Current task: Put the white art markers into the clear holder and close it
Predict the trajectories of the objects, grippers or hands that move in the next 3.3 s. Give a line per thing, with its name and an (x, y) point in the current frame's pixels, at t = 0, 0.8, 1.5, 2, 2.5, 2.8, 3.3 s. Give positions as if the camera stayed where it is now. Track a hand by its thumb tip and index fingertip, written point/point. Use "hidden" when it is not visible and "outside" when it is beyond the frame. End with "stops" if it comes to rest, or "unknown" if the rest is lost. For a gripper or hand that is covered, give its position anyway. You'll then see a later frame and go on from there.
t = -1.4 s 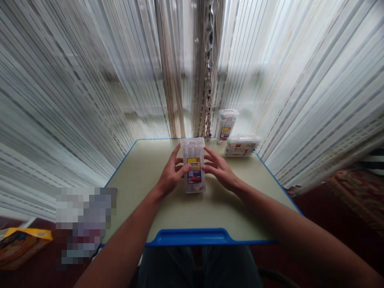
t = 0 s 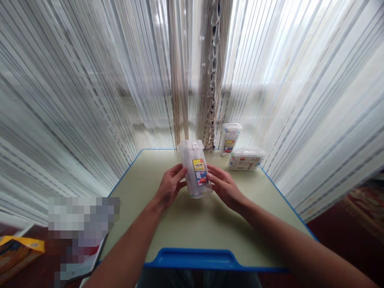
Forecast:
left hand: (189, 168)/(192, 165) (195, 176)/(197, 165) (188, 169)/(196, 170) (191, 173)/(195, 170) (191, 174)/(193, 167) (191, 172)/(191, 164) (199, 181)/(188, 171)
right hand: (207, 174)/(201, 165) (197, 188)/(194, 169) (201, 186)/(195, 172) (197, 191)/(195, 172) (199, 187)/(198, 165) (200, 182)/(201, 164) (194, 193)/(202, 165)

